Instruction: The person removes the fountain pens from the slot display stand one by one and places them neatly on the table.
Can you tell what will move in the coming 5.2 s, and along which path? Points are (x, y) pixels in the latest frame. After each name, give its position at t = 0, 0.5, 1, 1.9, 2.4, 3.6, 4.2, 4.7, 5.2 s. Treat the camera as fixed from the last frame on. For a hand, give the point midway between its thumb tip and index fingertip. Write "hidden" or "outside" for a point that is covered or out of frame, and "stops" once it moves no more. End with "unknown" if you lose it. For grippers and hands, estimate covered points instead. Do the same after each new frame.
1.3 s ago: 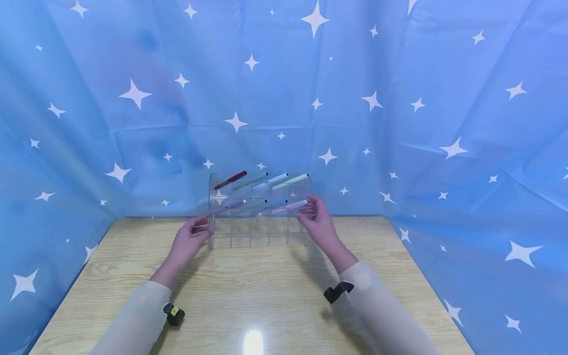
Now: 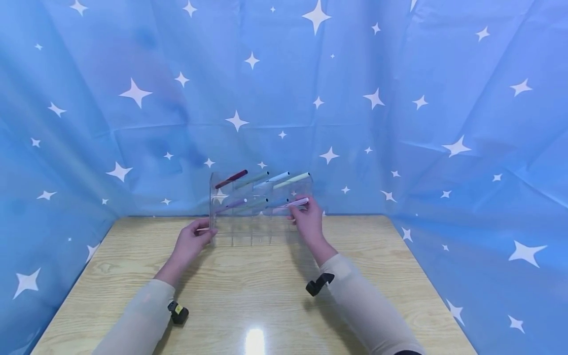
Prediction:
pale pink fountain pen: (289, 205) (299, 201) (306, 200) (290, 223) (267, 245) (229, 267) (219, 267) (219, 271) (219, 272)
right hand: (300, 203) (310, 198) (316, 195) (300, 208) (274, 228) (234, 249) (224, 250) (224, 253) (223, 257)

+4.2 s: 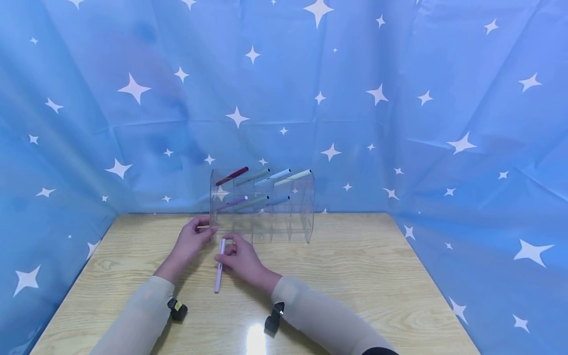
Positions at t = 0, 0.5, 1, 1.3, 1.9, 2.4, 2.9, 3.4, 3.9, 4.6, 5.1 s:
right hand: (225, 248) (224, 251) (224, 255) (224, 255) (228, 252) (250, 232) (292, 204) (294, 198) (285, 199) (276, 201) (281, 198)

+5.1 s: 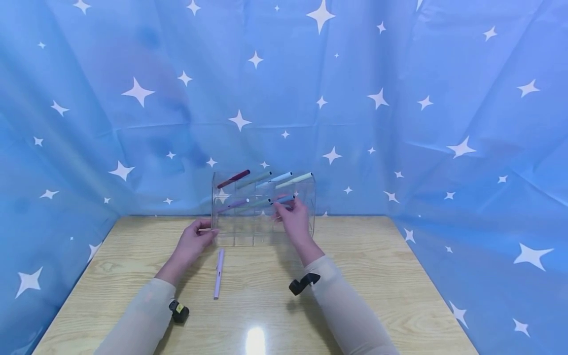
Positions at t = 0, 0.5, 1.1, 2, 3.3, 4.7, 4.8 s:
blue fountain pen: (278, 202) (292, 202) (296, 206) (274, 231) (245, 262) (226, 273) (223, 274)
right hand: (282, 201) (297, 198) (300, 204) (287, 214) (253, 246) (235, 258) (235, 260)

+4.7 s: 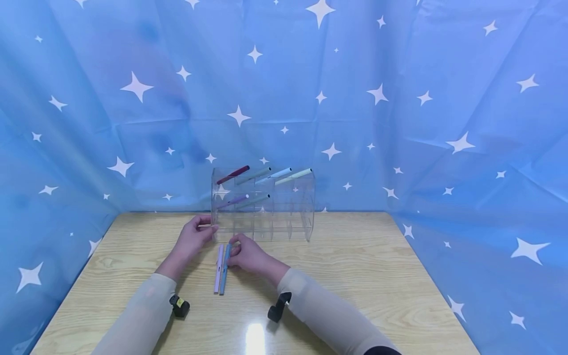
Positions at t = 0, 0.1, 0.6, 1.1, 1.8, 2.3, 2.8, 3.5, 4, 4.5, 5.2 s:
teal green fountain pen: (253, 202) (253, 202) (253, 202) (253, 202) (253, 202) (249, 202) (250, 202) (264, 196) (274, 199) (271, 214) (257, 232)
right hand: (234, 254) (234, 255) (234, 255) (248, 232) (266, 199) (256, 200) (257, 200) (269, 194) (281, 194) (275, 208) (269, 217)

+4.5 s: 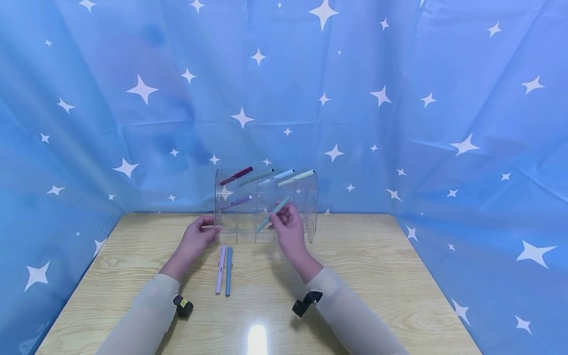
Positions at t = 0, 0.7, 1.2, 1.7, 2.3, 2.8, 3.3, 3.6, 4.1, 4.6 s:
teal green fountain pen: (273, 215) (260, 233) (255, 241) (247, 255) (242, 262) (238, 268) stops
right hand: (278, 209) (272, 218) (264, 226) (255, 239) (249, 247) (243, 253) (241, 255) (240, 256) (243, 256) (248, 245)

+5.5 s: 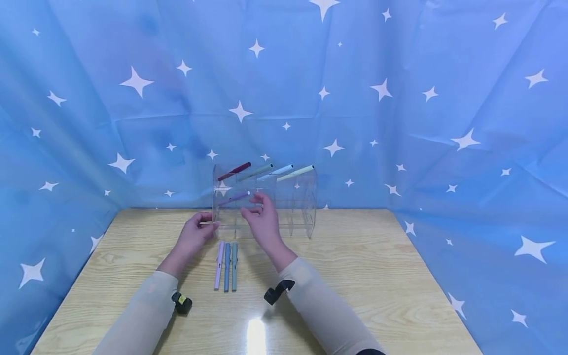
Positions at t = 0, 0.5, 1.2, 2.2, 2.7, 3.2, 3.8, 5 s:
purple fountain pen: (234, 199) (235, 198) (232, 198) (250, 190) (251, 198) (253, 207) (251, 224) (241, 266)
right hand: (254, 200) (243, 196) (235, 197) (253, 185) (254, 193) (257, 197) (259, 209) (245, 251)

